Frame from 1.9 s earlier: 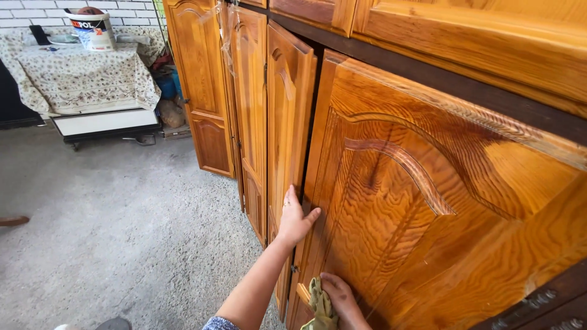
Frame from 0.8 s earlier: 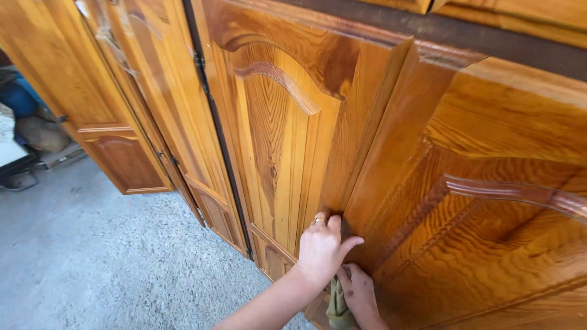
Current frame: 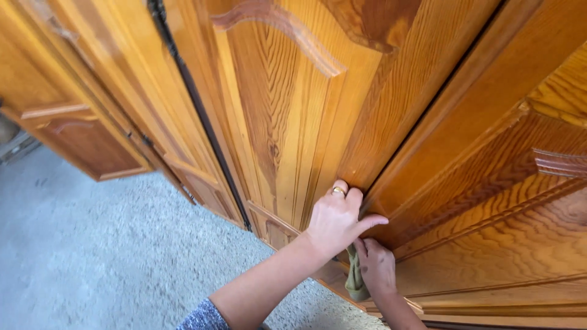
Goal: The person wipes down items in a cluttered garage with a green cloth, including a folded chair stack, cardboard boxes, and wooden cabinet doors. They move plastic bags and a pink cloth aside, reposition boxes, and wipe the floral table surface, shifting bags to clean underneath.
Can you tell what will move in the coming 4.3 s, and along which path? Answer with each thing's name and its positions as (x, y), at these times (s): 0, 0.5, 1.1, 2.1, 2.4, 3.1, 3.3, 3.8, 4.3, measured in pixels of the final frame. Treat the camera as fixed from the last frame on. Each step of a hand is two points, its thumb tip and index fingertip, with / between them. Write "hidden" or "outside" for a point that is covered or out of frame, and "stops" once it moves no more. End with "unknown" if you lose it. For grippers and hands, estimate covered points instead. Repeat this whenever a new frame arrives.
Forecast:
left hand: (387, 223)/(351, 205) (374, 220)/(351, 209) (375, 214)/(349, 210) (375, 211)/(352, 209) (374, 216)/(352, 209) (375, 218)/(350, 208) (375, 216)/(352, 208) (377, 213)/(352, 209) (370, 211)/(352, 209)

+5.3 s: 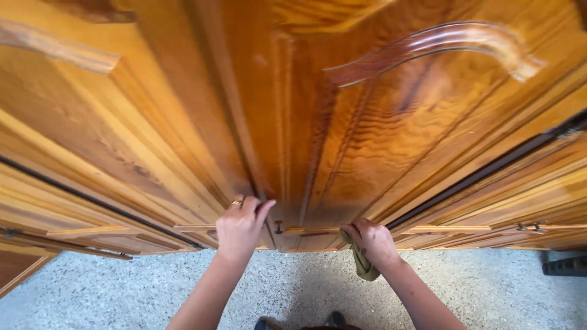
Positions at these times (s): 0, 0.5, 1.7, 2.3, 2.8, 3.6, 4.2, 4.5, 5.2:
green cloth: (361, 258) (426, 271) outside outside outside outside outside outside outside
left hand: (275, 205)/(256, 209) (366, 214)/(346, 220) outside outside outside outside outside outside outside
right hand: (343, 229)/(354, 234) (420, 235)/(424, 242) outside outside outside outside outside outside outside

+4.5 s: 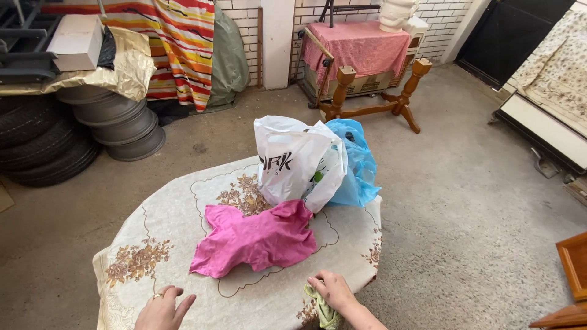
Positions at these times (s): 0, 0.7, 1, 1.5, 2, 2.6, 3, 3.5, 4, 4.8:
green cloth: (324, 310) (389, 253) (393, 242) (369, 229) (285, 219) (249, 199) (234, 192) (240, 187) (182, 196) (193, 189)
left hand: (194, 296)/(180, 292) (287, 238)/(275, 238) (296, 234)/(284, 237) (267, 254)/(258, 261) (207, 287)/(193, 289) (221, 271)/(217, 251) (180, 300)/(166, 308) (162, 322)/(164, 327) (167, 328)/outside (181, 302)/(157, 306)
right hand: (308, 280)/(313, 283) (373, 240)/(374, 245) (384, 232)/(386, 240) (367, 214)/(365, 229) (290, 209)/(280, 219) (264, 195)/(260, 197) (244, 193)/(244, 184) (246, 186)/(248, 176) (189, 203)/(178, 191) (201, 188)/(196, 179)

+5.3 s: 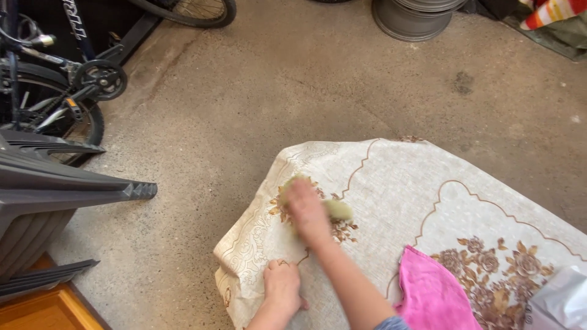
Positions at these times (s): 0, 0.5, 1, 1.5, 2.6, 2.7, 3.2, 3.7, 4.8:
green cloth: (312, 204) (442, 226) (352, 256) outside outside stops
pink cloth: (431, 295) (431, 295) (431, 295) (431, 295) (431, 295) (431, 295) outside (410, 312) (380, 255)
left hand: (309, 309)/(291, 272) (310, 309)/(290, 276) (291, 304)/(286, 273) (289, 298)/(284, 272) (301, 294)/(297, 300) (347, 300)/(336, 297) outside outside/(417, 301) (397, 246)/(363, 236)
right hand: (286, 205)/(281, 187) (431, 229)/(431, 195) (331, 260)/(330, 238) outside outside outside outside outside (459, 298)/(473, 292)

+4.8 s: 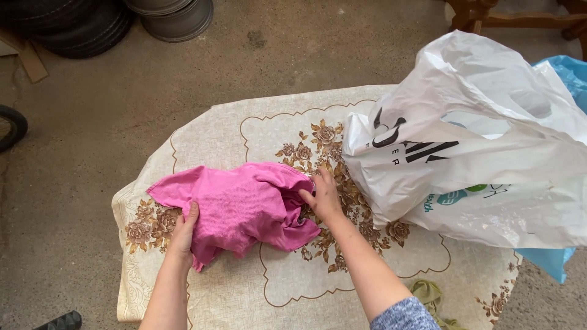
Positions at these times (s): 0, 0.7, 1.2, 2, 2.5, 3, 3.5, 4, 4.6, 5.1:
green cloth: (429, 301) (429, 301) (429, 301) (397, 306) (362, 230) (417, 258) (417, 258) (417, 258) (439, 244) (380, 150)
bunch of white and floral plastic bags: (470, 147) (470, 147) (470, 147) (470, 147) (470, 147) (432, 146) (388, 127) (366, 123) (295, 60) (229, 87)
left hand: (199, 199)/(197, 210) (202, 199)/(196, 209) (198, 198)/(195, 210) (185, 222)/(170, 224) (294, 210)/(272, 194) (504, 195)/(460, 128) (492, 157)/(419, 116) (413, 98)/(403, 89) (341, 14)/(321, 1) (244, 43)/(226, 42)
right hand: (299, 192)/(309, 180) (302, 170)/(306, 167) (295, 183)/(302, 185) (386, 323)/(370, 297) (346, 243)/(333, 219) (547, 239)/outside (445, 184)/(449, 166) (368, 284)/(353, 269) (404, 241)/(401, 239) (365, 158)/(357, 148)

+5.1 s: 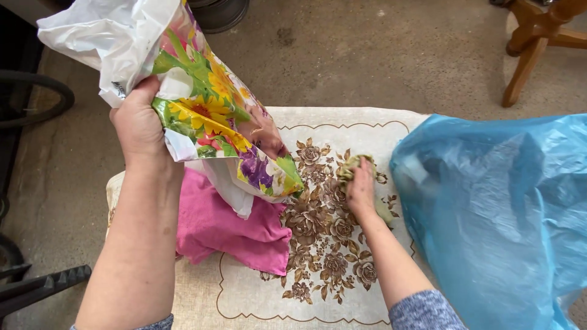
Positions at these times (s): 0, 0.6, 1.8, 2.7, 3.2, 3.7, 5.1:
green cloth: (361, 183) (314, 279) (370, 189) (397, 319) outside outside outside
bunch of white and floral plastic bags: (193, 101) (184, 104) (214, 97) (279, 213) (270, 222) (281, 228) (296, 245)
blue plastic bag: (500, 215) (500, 215) (500, 215) (500, 215) (500, 215) (500, 215) (504, 228)
left hand: (166, 72)/(152, 67) (152, 76)/(142, 66) (195, 80)/(175, 58) (259, 226)/(241, 200) (237, 224)/(219, 216) (253, 253)/(210, 236) (513, 247)/(503, 240)
right hand: (355, 184)/(348, 172) (297, 305)/(282, 299) (360, 190)/(364, 169) unknown

